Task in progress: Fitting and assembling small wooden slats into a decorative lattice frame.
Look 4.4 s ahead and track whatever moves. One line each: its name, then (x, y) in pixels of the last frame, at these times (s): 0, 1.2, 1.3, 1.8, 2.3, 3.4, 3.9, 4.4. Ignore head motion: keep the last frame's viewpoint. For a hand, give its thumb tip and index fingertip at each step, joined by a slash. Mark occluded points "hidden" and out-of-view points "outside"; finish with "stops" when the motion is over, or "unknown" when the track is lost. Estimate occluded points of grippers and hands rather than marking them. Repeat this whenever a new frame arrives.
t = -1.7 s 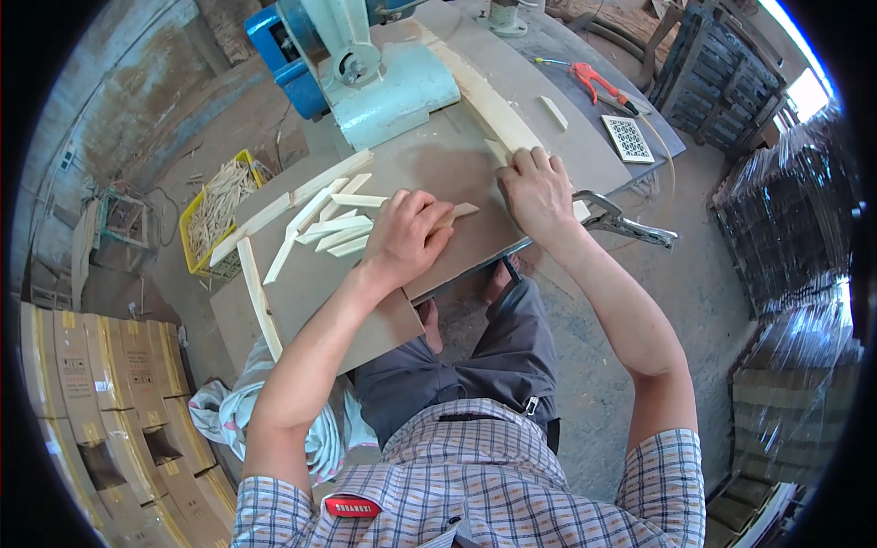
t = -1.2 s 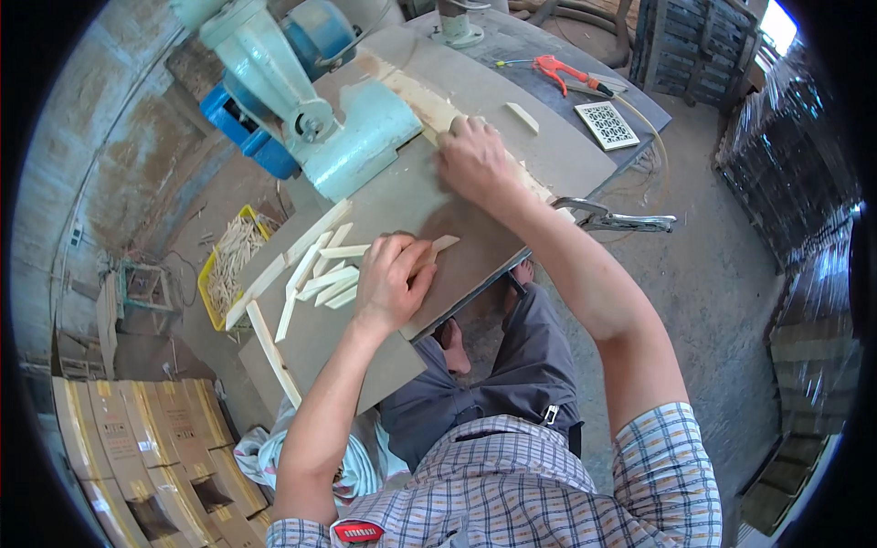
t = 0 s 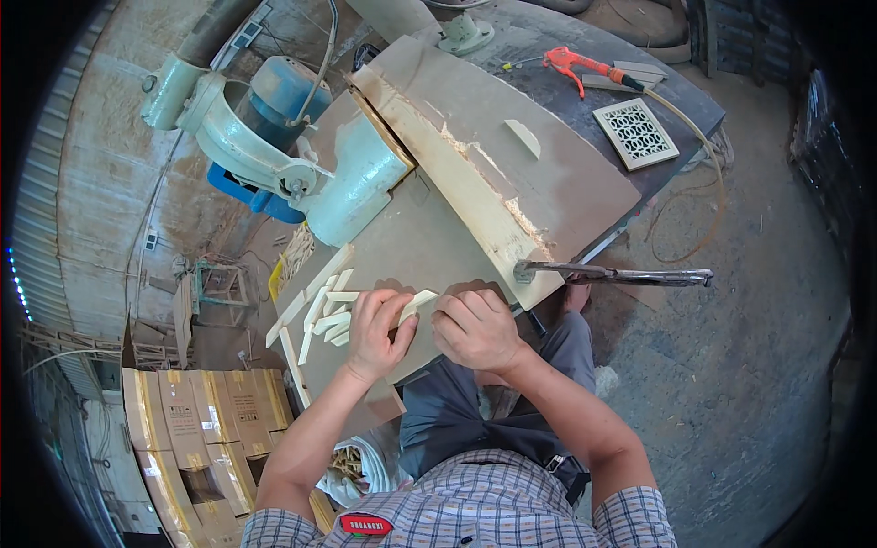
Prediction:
mitred wooden slat: hidden (408, 304) (409, 295) (453, 229) (419, 180) hidden hidden hidden
mitred wooden slat: (385, 329) (385, 329) (385, 329) (396, 319) (394, 320) (441, 246) (418, 179) hidden
mitred wooden slat: (341, 338) (341, 338) (341, 338) (341, 338) (341, 338) (385, 315) (394, 307) (407, 295)
right hand: (439, 327)/(440, 318) (437, 295)/(430, 284) (441, 291)/(435, 281) (482, 242)/(490, 236) (432, 201)/(441, 194) (474, 266)/(473, 256) (442, 199)/(445, 192) (454, 295)/(445, 284)

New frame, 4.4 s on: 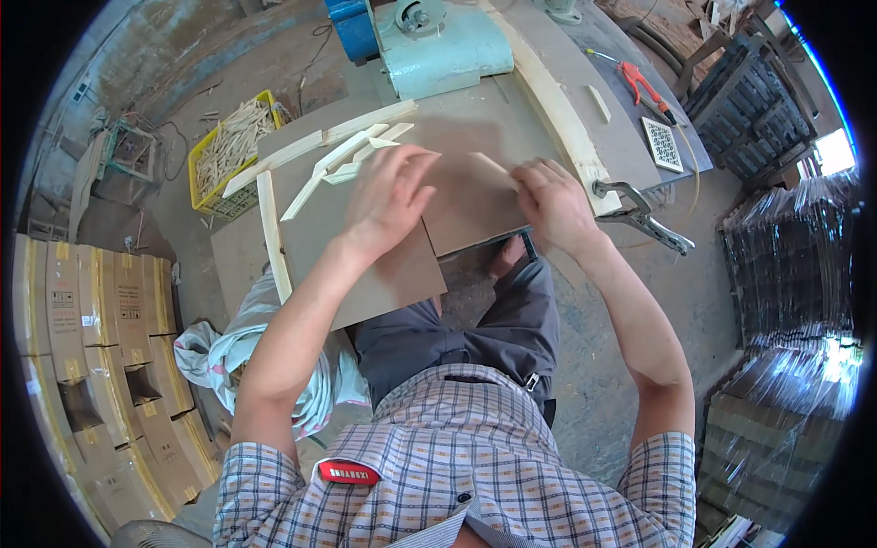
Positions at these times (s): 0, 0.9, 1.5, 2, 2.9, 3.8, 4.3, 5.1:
mitred wooden slat: (491, 167) (516, 85) hidden hidden hidden hidden hidden hidden
mitred wooden slat: (391, 181) (439, 178) (519, 151) (517, 81) hidden hidden hidden hidden
mitred wooden slat: (349, 169) hidden hidden (432, 185) (534, 113) hidden hidden hidden
mitred wooden slat: (385, 144) (385, 144) (385, 144) (385, 144) (470, 175) (525, 146) (516, 79) hidden
mitred wooden slat: (340, 178) (340, 178) (340, 178) (340, 178) (340, 178) (378, 173) (420, 174) (504, 182)
mitred wooden slat: (385, 138) (385, 138) (385, 138) (385, 138) (385, 138) (385, 138) (385, 138) (404, 146)
mitred wooden slat: (343, 151) (343, 151) (343, 151) (343, 151) (343, 151) (343, 151) (343, 151) (377, 138)
left hand: (428, 190)/(428, 163) (422, 186)/(430, 165) (437, 188)/(438, 163) (422, 195)/(424, 177) (448, 196)/(450, 184) (367, 195)/(370, 173) (405, 188)/(412, 169) (385, 168)/(386, 147)
right hand: (520, 187)/(515, 175) (529, 113)/(528, 110) (536, 179)/(535, 168) (524, 101)/(527, 101) (543, 141)/(545, 140) (544, 160)/(550, 158) (518, 96)/(521, 96) (532, 195)/(530, 178)

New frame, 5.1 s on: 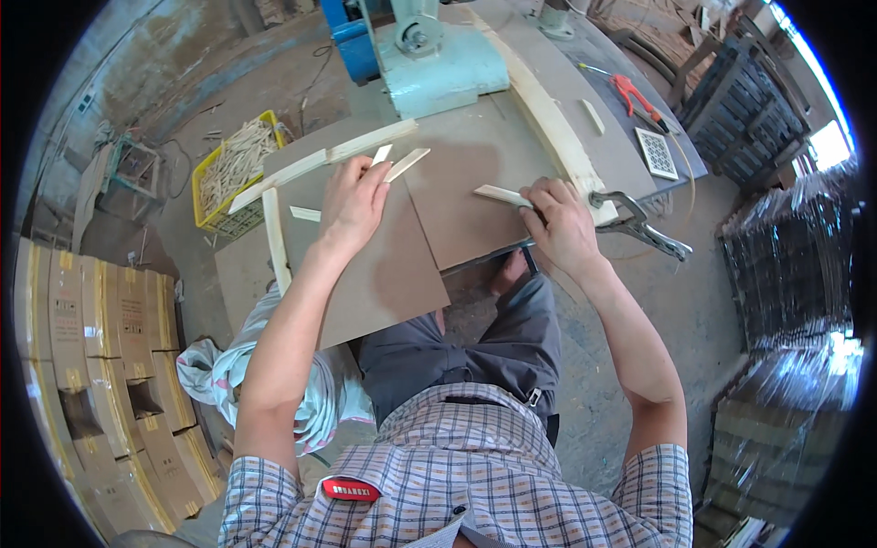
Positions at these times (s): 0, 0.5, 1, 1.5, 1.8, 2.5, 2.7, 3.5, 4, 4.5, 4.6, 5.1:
mitred wooden slat: (503, 196) (528, 121) hidden hidden hidden hidden hidden hidden hidden hidden hidden hidden
mitred wooden slat: (406, 164) (453, 165) (440, 179) (527, 123) (513, 99) hidden hidden hidden hidden hidden hidden hidden
mitred wooden slat: (380, 156) (438, 160) (428, 159) (427, 161) (436, 167) (532, 132) (512, 98) hidden hidden hidden hidden hidden
mitred wooden slat: hidden hidden hidden hidden hidden (434, 173) (435, 171) (540, 145) (513, 102) hidden hidden hidden
mitred wooden slat: (308, 215) (308, 215) (308, 215) (308, 215) (308, 215) (308, 215) (308, 215) (337, 214) (373, 186) (512, 171) (520, 171) (535, 146)
left hand: (388, 186)/(388, 165) (434, 179)/(437, 160) (419, 179)/(422, 158) (417, 178)/(417, 159) (423, 184)/(424, 165) (418, 183)/(426, 173) (416, 182)/(425, 172) (330, 217)/(344, 191) (366, 209)/(377, 192) (441, 194)/(445, 179) stops
right hand: (530, 209)/(528, 192) (540, 149)/(539, 150) (476, 176)/(465, 161) (539, 147)/(541, 148) (509, 126)/(510, 124) (540, 157)/(545, 156) (522, 122)/(524, 123) (548, 172)/(551, 173) (501, 136)/(503, 131) (526, 192)/(527, 182) (532, 186)/(533, 178) (546, 176)/(548, 174)

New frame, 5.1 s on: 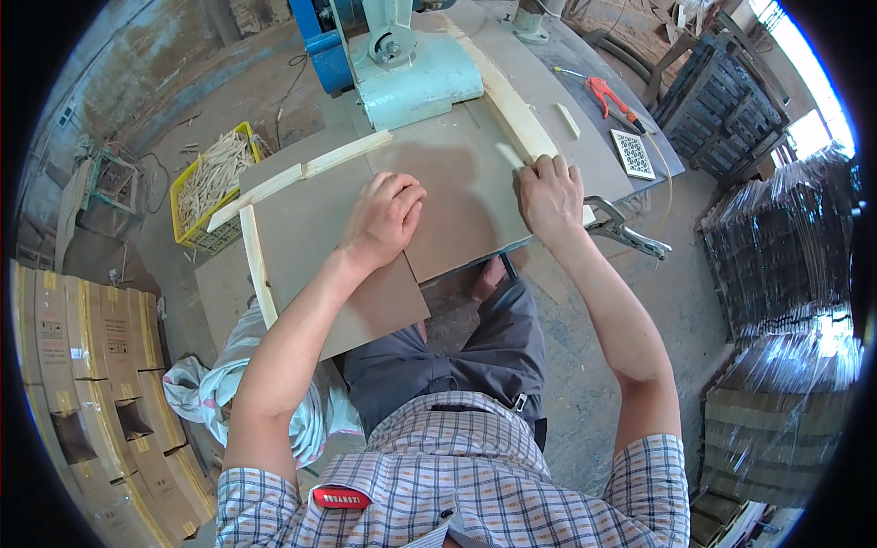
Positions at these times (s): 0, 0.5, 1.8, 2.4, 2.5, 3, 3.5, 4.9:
white woven sack of slats: (274, 388) (274, 388) (274, 388) (285, 380) (281, 384) (269, 361) (273, 385) (290, 387)
mitred wooden slat: (510, 156) (487, 105) hidden hidden hidden hidden hidden hidden
left hand: (415, 204)/(419, 195) (417, 204)/(420, 197) (451, 313)/(431, 276) (273, 436)/(276, 447) (275, 435)/(280, 439) (243, 433)/(242, 421) (255, 408)/(244, 398) (251, 401)/(268, 410)
right hand: (522, 183)/(524, 180) (492, 126)/(497, 125) (468, 219)/(463, 211) (321, 396)/(315, 349) (297, 377)/(297, 331) (309, 346)/(308, 338) (304, 365)/(297, 338) (265, 407)/(250, 383)

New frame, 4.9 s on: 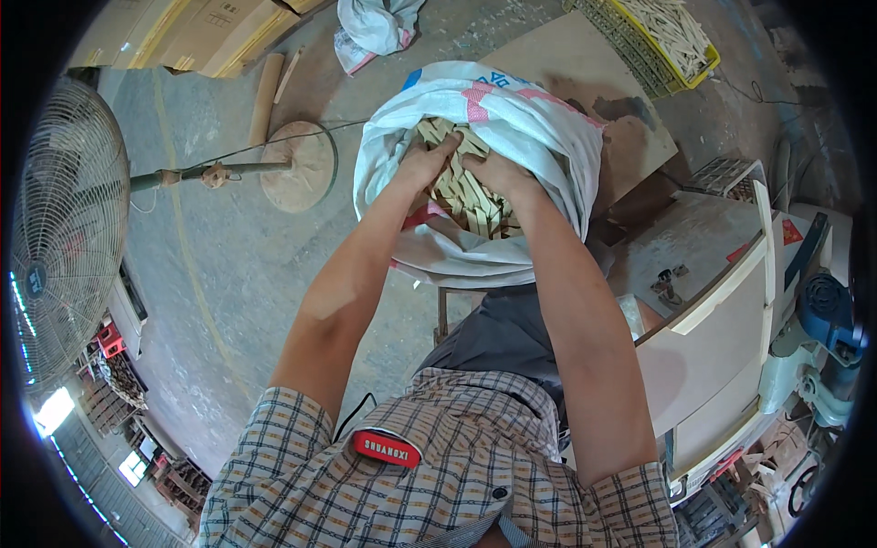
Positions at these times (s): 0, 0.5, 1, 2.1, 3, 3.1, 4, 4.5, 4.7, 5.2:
bundle of wooden slats: (463, 185) (464, 180) (475, 195) (473, 197) (478, 219) (481, 221) (510, 216) (506, 231) (497, 245) (495, 254)
left hand: (458, 135)/(438, 147) (467, 123)/(468, 140) (496, 156)/(467, 143) (472, 136)/(452, 143) (474, 162)/(477, 166) (480, 165)/(482, 172) (517, 150)/(521, 168) (526, 177)/(530, 193) (519, 185)/(527, 195) (506, 183)/(506, 180)
right hand: (458, 159)/(479, 124) (462, 172)/(488, 133) (471, 197)/(496, 151) (467, 168)/(480, 146) (468, 199)/(482, 171) (475, 202)/(488, 174) (518, 196)/(547, 155) (522, 223)/(537, 186) (517, 231)/(534, 188) (505, 239)/(535, 189)

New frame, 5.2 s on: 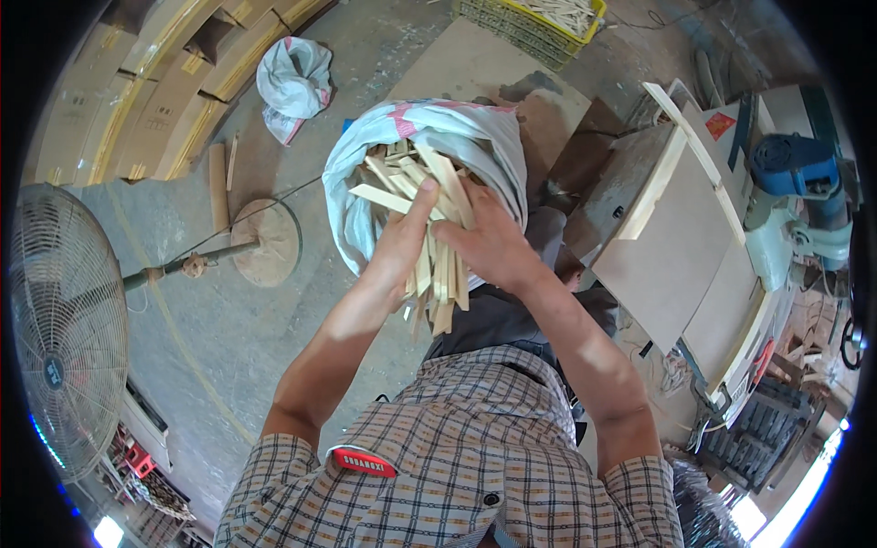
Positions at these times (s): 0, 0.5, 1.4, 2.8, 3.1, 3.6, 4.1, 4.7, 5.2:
bundle of wooden slats: (432, 233) (496, 220) (731, 291) (730, 282) stops
mitred wooden slat: hidden hidden hidden (728, 295) (729, 319) (729, 326) (758, 295) hidden hidden
mitred wooden slat: hidden hidden hidden (720, 291) (720, 291) (717, 294) (710, 308) (732, 326) (752, 286)
mitred wooden slat: hidden hidden hidden (715, 338) (715, 338) (715, 338) (715, 338) (715, 338) (743, 343)
left hand: (426, 179)/(433, 181) (501, 125)/(508, 133) (737, 285)/(724, 260) (675, 300)/(690, 299) (676, 300)/(692, 301) (707, 310)/(721, 314) (719, 305)/(723, 311) (714, 322)/(729, 312) (698, 323)/(709, 320)
right hand: (441, 223)/(456, 177) (511, 207)/(524, 139) (711, 278)/(738, 291) (712, 311)/(719, 307) (721, 336)/(720, 330) (716, 344)/(717, 339) (749, 307)/(747, 305) (722, 347)/(725, 344) (748, 307)/(746, 305)

